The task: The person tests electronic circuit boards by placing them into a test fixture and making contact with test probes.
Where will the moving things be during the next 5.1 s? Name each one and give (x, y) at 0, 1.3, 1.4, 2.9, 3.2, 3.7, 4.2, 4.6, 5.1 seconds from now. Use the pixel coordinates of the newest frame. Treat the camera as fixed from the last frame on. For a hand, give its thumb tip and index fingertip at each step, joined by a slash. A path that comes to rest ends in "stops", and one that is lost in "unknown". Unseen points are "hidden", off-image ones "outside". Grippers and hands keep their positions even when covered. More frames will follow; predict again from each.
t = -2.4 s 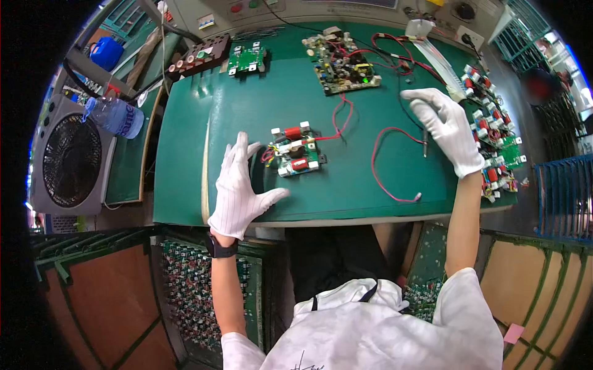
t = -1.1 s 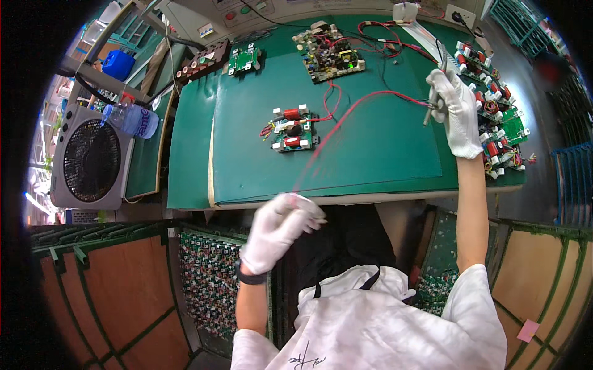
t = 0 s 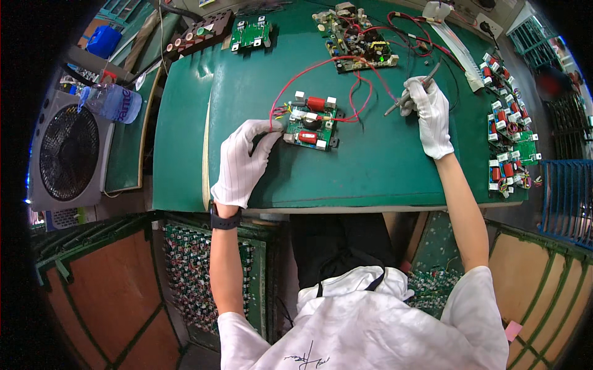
green circuit board with red capacitors: (310, 121) (311, 118) (311, 118) (333, 131) (333, 127) (325, 121) (331, 130) (326, 121) (325, 131)
gray test probe with black cable: (411, 91) (408, 92) (408, 92) (384, 114) (389, 113) (382, 109) (386, 122) (393, 67) (292, 76)
red test lead with clip: (315, 65) (321, 54) (321, 55) (321, 72) (317, 73) (327, 74) (325, 85) (319, 67) (281, 98)
left hand: (275, 136)/(274, 125) (282, 104)/(284, 94) (284, 105)/(284, 95) (311, 132)/(305, 127) (311, 125)/(303, 123) (302, 120)/(290, 119) (313, 130)/(303, 129) (303, 124)/(293, 121) (300, 129)/(292, 126)
right hand: (410, 81)/(406, 83) (406, 80)/(401, 84) (407, 80)/(402, 85) (378, 114)/(375, 111) (380, 110)/(377, 107) (368, 115)/(363, 112) (374, 124)/(370, 128) (385, 62)/(372, 67) (284, 80)/(297, 79)

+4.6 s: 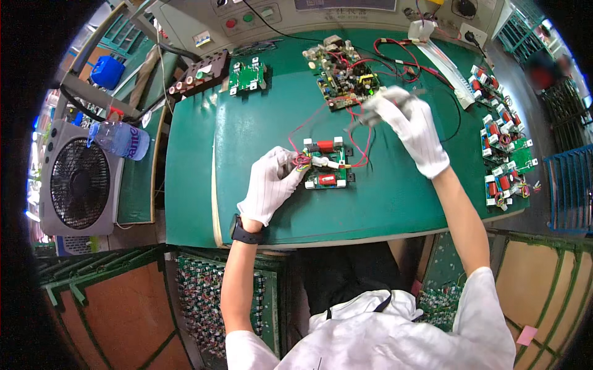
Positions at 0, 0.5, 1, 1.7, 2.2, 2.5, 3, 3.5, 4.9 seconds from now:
green circuit board with red capacitors: (325, 164) (328, 170) (322, 174) (326, 174) (323, 167) (320, 174) (322, 175) (314, 171) (316, 173)
gray test probe with black cable: (382, 108) (288, 126) (278, 130) (288, 131) (327, 96) (338, 163) (335, 168) (329, 164) (329, 166)
red test lead with clip: (313, 115) (280, 147) (280, 160) (286, 158) (288, 126) (297, 141) (304, 142) (297, 140) (299, 140)
right hand: (374, 105)/(363, 110) (283, 131)/(294, 126) (282, 143)/(296, 136) (287, 147)/(303, 137) (310, 108)/(312, 107) (322, 178)/(323, 173) (320, 189)/(323, 177) (315, 186)/(321, 174) (315, 188)/(318, 178)

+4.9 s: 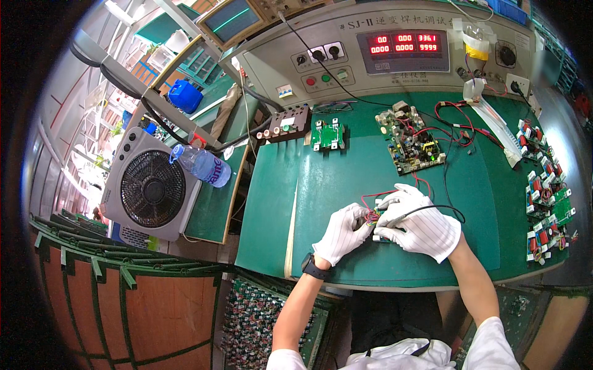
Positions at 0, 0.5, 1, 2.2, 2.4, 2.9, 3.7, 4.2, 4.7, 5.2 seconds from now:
green circuit board with red capacitors: (381, 225) (380, 226) (387, 220) (387, 227) (392, 228) (388, 221) (348, 214) (303, 171) (323, 144) (323, 145)
gray test probe with black cable: (393, 220) (392, 221) (428, 192) (471, 202) (471, 202) (471, 202) (471, 202) hidden hidden hidden
red test lead with clip: (370, 195) (369, 196) (376, 189) (427, 258) stops
white connector with red wires: (403, 223) (403, 223) (403, 223) (386, 209) (388, 213) (446, 220) (439, 226) (435, 230) stops
left hand: (373, 222)/(368, 217) (372, 221)/(367, 218) (354, 211)/(355, 207) (376, 214)/(379, 204) (379, 215)/(382, 209) (357, 214)/(362, 187) (378, 248)/(331, 198) (330, 176)/(285, 161) (340, 152)/(292, 142) (347, 153)/(301, 141)
right hand: (379, 237)/(383, 230) (379, 237)/(382, 231) (434, 185)/(423, 188) (391, 214)/(389, 205) (389, 217)/(390, 208) (432, 228)/(431, 209) (351, 246)/(346, 178) (320, 134)/(335, 113) (310, 115)/(320, 122) (315, 125)/(320, 119)

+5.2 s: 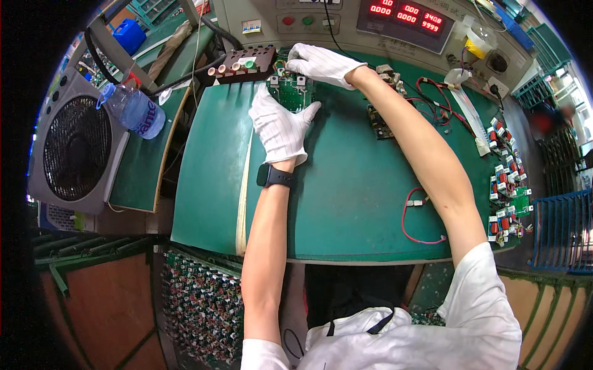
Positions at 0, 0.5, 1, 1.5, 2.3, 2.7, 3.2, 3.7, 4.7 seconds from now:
green circuit board with red capacitors: (291, 92) (289, 92) (291, 93) (294, 91) (310, 68) (300, 83) (293, 88) stops
left hand: (316, 106)/(266, 83) (316, 103)/(263, 85) (318, 106)/(262, 85) (322, 103)/(269, 80) (335, 93)/(267, 77) (315, 101)/(262, 80) (316, 102)/(266, 80) (315, 104)/(265, 81) (270, 78)/(250, 73)
right hand: (288, 67)/(291, 62) (284, 69)/(291, 64) (289, 59)/(295, 58) (314, 59)/(311, 65) (330, 54)/(321, 56) (323, 61)/(316, 65) (321, 65)/(313, 68) (324, 63)/(317, 67) (421, 297)/(419, 296)

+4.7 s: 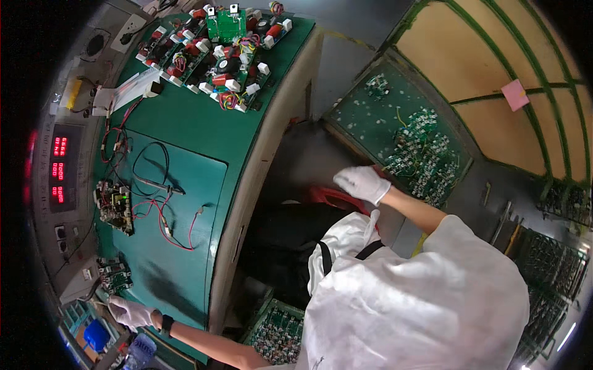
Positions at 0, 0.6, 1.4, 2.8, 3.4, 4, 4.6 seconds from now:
green circuit board with red capacitors: (232, 81) (232, 81) (251, 63) (144, 271) (151, 262) stops
white connector with red wires: (168, 230) (168, 230) (168, 230) (168, 230) (166, 225) (143, 237) (144, 253)
left hand: (110, 296)/(110, 301) (241, 110)/(187, 100) (250, 93)/(218, 67) (157, 274)/(124, 268) (160, 271)/(141, 265) (153, 259)/(148, 254) (156, 260)/(160, 256)
right hand: (335, 180)/(336, 178) (229, 51)/(251, 29) (224, 13)/(235, 10) (179, 224)/(166, 225) (169, 225)/(162, 217) (144, 229)/(140, 228) (148, 240)/(138, 248)

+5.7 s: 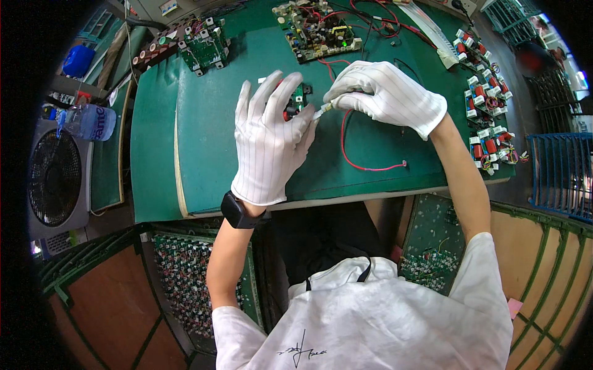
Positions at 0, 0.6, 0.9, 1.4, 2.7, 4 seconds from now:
green circuit board with red capacitors: (295, 102) (293, 100) (292, 101) (300, 100) (282, 105) (292, 108)
gray test probe with black cable: hidden hidden hidden hidden (363, 42) (344, 89)
red test lead with clip: (347, 158) (347, 158) (347, 158) (347, 158) (257, 6) (275, 53)
left hand: (307, 119)/(313, 110) (310, 119)/(311, 111) (313, 118)/(309, 116) (311, 120)/(313, 99) (224, 88)/(227, 75) (271, 113)/(268, 109)
right hand: (339, 105)/(334, 96) (343, 104)/(337, 101) (341, 107)/(334, 101) (339, 108)/(335, 92) (349, 49)/(344, 43) (336, 84)/(331, 82)

